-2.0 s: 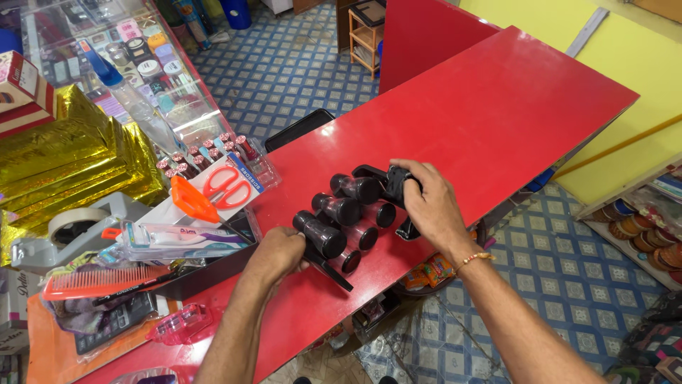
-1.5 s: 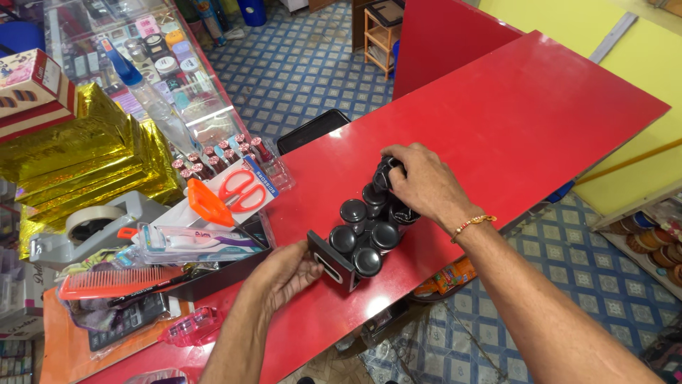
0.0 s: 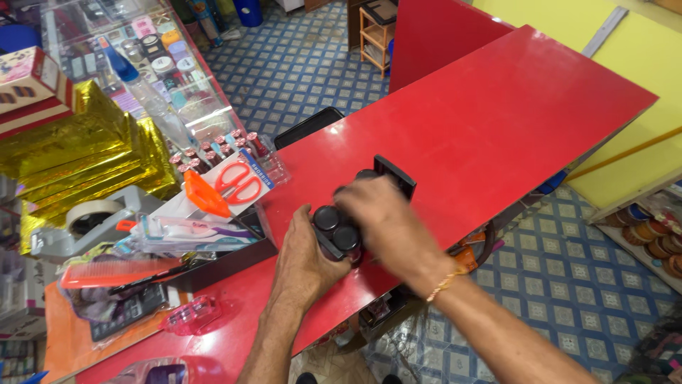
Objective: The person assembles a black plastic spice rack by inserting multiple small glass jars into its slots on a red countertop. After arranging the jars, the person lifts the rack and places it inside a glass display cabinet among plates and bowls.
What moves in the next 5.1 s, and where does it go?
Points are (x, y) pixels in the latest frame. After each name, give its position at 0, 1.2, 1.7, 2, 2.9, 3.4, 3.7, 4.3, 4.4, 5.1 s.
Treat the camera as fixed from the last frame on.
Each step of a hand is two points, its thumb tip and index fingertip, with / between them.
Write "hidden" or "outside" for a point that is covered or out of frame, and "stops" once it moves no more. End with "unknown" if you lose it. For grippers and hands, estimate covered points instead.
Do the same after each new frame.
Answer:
black spice rack with jars: (360, 213) (347, 206) (345, 206) (352, 201) (359, 187) (345, 194) (343, 195) (336, 197) (337, 196) (327, 198)
black cloth: (350, 203) (355, 210) (323, 204) (288, 201) (416, 174) (416, 182) (395, 159) (390, 169) (403, 180) (373, 155)
left hand: (352, 259)/(305, 204) (341, 257)/(293, 202) (338, 255)/(293, 207) (321, 237)/(308, 213) (365, 211)/(335, 148) (410, 209)/(380, 144) (413, 198)/(374, 137) (396, 197)/(363, 132) (397, 191)/(363, 125) (386, 183)/(350, 124)
right hand: (373, 221)/(345, 197) (364, 201)/(346, 178) (337, 217)/(320, 194) (298, 224)/(280, 197) (425, 170)/(418, 147) (425, 179)/(420, 161) (394, 146)/(385, 130) (402, 171)/(389, 155) (415, 180)/(402, 164) (382, 151)/(371, 135)

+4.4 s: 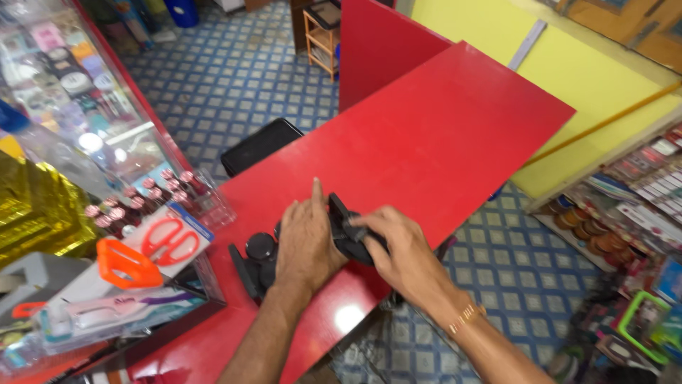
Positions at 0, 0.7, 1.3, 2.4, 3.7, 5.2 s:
black cloth: (356, 237) (323, 210) (330, 226) (309, 230) (292, 321) (282, 332)
left hand: (351, 239)/(311, 174) (339, 231)/(296, 173) (330, 231)/(291, 173) (282, 276)/(240, 217) (287, 326)/(284, 299) (272, 362)/(263, 358)
right hand: (368, 236)/(354, 219) (332, 206)/(319, 189) (343, 226)/(331, 209) (327, 244)/(310, 199) (312, 369)/(316, 312) (327, 312)/(299, 303)

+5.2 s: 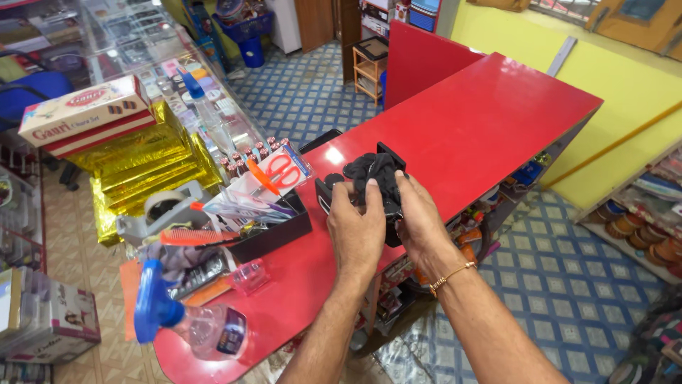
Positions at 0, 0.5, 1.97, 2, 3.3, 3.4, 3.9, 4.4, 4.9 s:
black spice rack with jars: (360, 192) (360, 192) (370, 186) (370, 185) (370, 183) (368, 182) (375, 179) (378, 178) (367, 177)
black cloth: (374, 179) (383, 176) (340, 174) (337, 174) (352, 187) (353, 183) (328, 174) (330, 169) (398, 159)
left hand: (373, 181)/(363, 191) (387, 193)/(375, 182) (352, 211)/(320, 166) (352, 209)/(320, 165) (360, 208)/(320, 166) (359, 206)/(317, 163) (336, 191)/(325, 174) (337, 190)/(326, 178) (366, 209)/(325, 156)
right hand: (401, 171)/(381, 174) (409, 162)/(373, 170) (354, 179)/(339, 159) (350, 184)/(332, 164) (371, 194)/(361, 174) (365, 194)/(353, 176) (331, 182)/(322, 166) (336, 176)/(327, 164) (395, 154)/(395, 142)

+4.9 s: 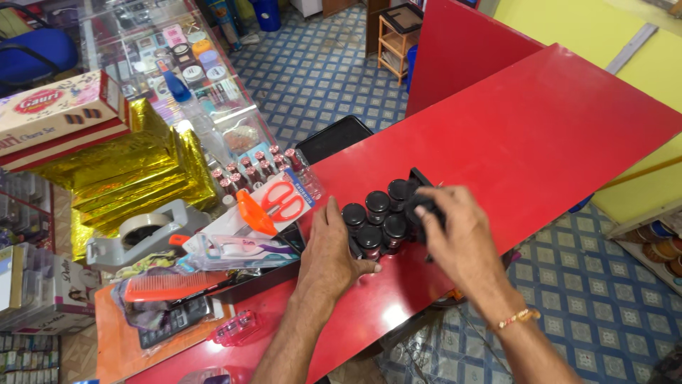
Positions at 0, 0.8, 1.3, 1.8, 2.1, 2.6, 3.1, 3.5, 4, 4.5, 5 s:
black spice rack with jars: (382, 219) (382, 223) (397, 216) (400, 227) (409, 224) (406, 242) (393, 236) (391, 234) (397, 240) (403, 241) (396, 245)
black cloth: (424, 217) (414, 187) (469, 201) (452, 204) (464, 220) (474, 266) (454, 231) (451, 229) (459, 242) (459, 197) (398, 236)
left hand: (378, 269)/(331, 195) (428, 221)/(410, 189) (377, 193)/(358, 185) (387, 242)/(358, 210) (397, 250)/(364, 207) (406, 286)/(382, 262) (352, 235)/(335, 228) (358, 248)/(336, 232) (388, 287)/(364, 251) (405, 293)/(356, 216) (395, 285)/(358, 224)
right hand: (422, 210)/(423, 191) (422, 178)/(418, 162) (467, 192)/(477, 176) (452, 219)/(455, 190) (459, 236)/(468, 194) (474, 273)/(467, 250) (442, 230)/(446, 221) (442, 236)/(443, 218) (447, 249)/(451, 228) (447, 198)/(458, 177) (409, 238)/(387, 216)

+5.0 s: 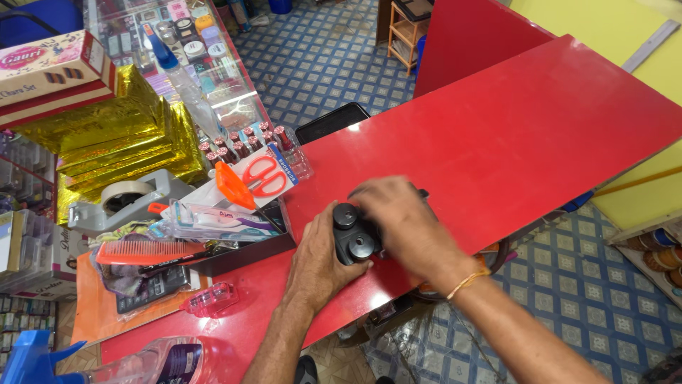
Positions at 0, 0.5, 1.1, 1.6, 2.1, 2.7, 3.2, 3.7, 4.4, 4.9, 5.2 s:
black spice rack with jars: (373, 226) (376, 225) (368, 231) (365, 229) (365, 229) (365, 229) (365, 229) (365, 229) (379, 213) stops
black cloth: (372, 215) (378, 198) (395, 192) (377, 272) outside outside (376, 291) (408, 238) (358, 211) (358, 215) (411, 167)
left hand: (368, 266)/(335, 202) (370, 266)/(341, 204) (372, 278)/(321, 206) (362, 315)/(366, 291) outside outside/(263, 379) (364, 322)/(357, 297) (400, 279)/(396, 241) (357, 266)/(334, 192) (356, 267)/(338, 190) (364, 265)/(333, 188)
right hand: (383, 218)/(362, 194) (389, 206)/(365, 184) (400, 216)/(386, 184) (416, 264)/(418, 254) outside outside (418, 274)/(382, 279) (422, 233)/(419, 219) (380, 244)/(360, 214) (390, 253)/(362, 227) (416, 185)/(407, 160)

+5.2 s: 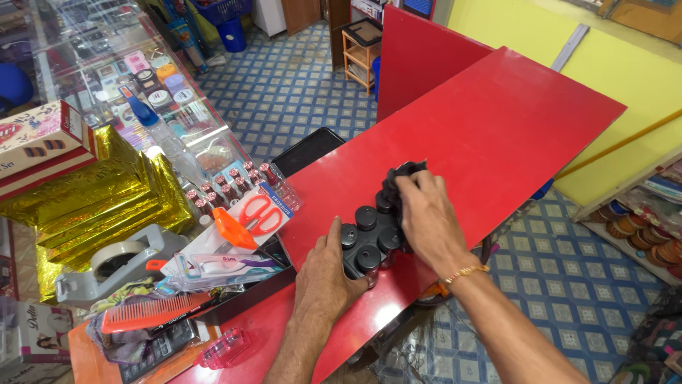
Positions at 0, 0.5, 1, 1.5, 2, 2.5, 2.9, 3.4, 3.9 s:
black spice rack with jars: (376, 233) (380, 230) (380, 234) (381, 235) (380, 231) (383, 232) (361, 224) stops
black cloth: (401, 187) (440, 221) (393, 294) (402, 193) (451, 222) (413, 272) (385, 267) (395, 284) (422, 265)
left hand: (373, 285)/(331, 217) (375, 286)/(325, 219) (373, 288)/(321, 219) (364, 289)/(332, 240) (381, 283)/(333, 244) (377, 269)/(361, 272) (373, 277)/(370, 271) (380, 272)/(373, 272) (381, 272)/(374, 273)
right hand: (408, 202)/(396, 181) (443, 214)/(448, 212) (393, 284)/(396, 276) (407, 196)/(404, 193) (451, 222)/(452, 218) (419, 257)/(418, 254) (388, 263)/(389, 245) (397, 269)/(399, 269) (421, 265)/(416, 248)

